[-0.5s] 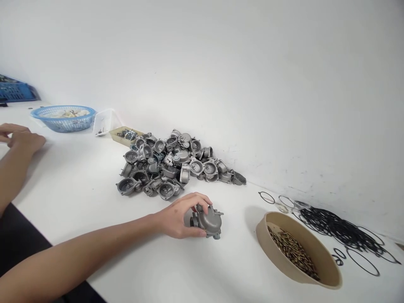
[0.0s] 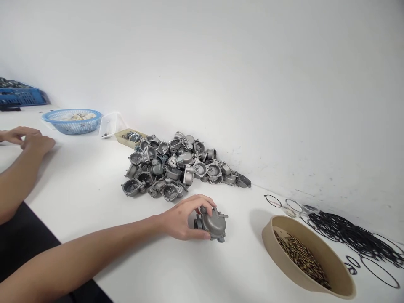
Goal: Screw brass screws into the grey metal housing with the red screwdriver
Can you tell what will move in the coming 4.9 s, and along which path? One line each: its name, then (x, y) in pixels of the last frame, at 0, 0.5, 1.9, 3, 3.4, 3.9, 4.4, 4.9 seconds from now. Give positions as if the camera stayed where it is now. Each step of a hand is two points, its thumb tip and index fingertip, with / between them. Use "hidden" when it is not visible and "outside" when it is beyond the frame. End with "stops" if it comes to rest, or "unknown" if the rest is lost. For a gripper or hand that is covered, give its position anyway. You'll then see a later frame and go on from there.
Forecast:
red-handled screwdriver: hidden (308, 230) (232, 214) (234, 209) (237, 213) (238, 214) (235, 212) (238, 215)

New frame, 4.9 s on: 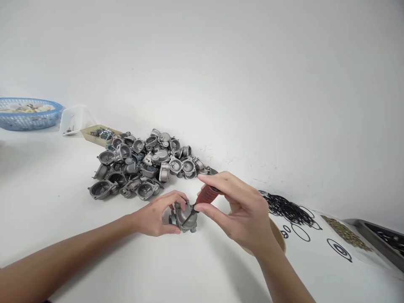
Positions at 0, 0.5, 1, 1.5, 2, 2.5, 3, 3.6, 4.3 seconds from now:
grey metal housing: (185, 217) (185, 216) (185, 218) (184, 216) (183, 217) (183, 213) (186, 215) (185, 214) (196, 236)
red-handled screwdriver: (201, 201) (201, 200) (200, 200) (203, 202) (213, 201) (218, 197) (263, 198) (281, 233) (289, 242)
left hand: (181, 231)/(185, 211) (183, 233)/(185, 213) (183, 234)/(190, 218) (183, 232)/(192, 216) (183, 234)/(194, 214) (191, 235)/(194, 212) (182, 232)/(194, 214) (178, 224)/(187, 195) (186, 255)/(197, 212)
right hand: (199, 203)/(199, 177) (198, 202)/(194, 174) (198, 199)/(191, 176) (201, 201)/(196, 172) (213, 196)/(203, 177) (210, 193)/(207, 175) (259, 199)/(269, 197) (278, 230)/(268, 221) (219, 254)/(219, 223)

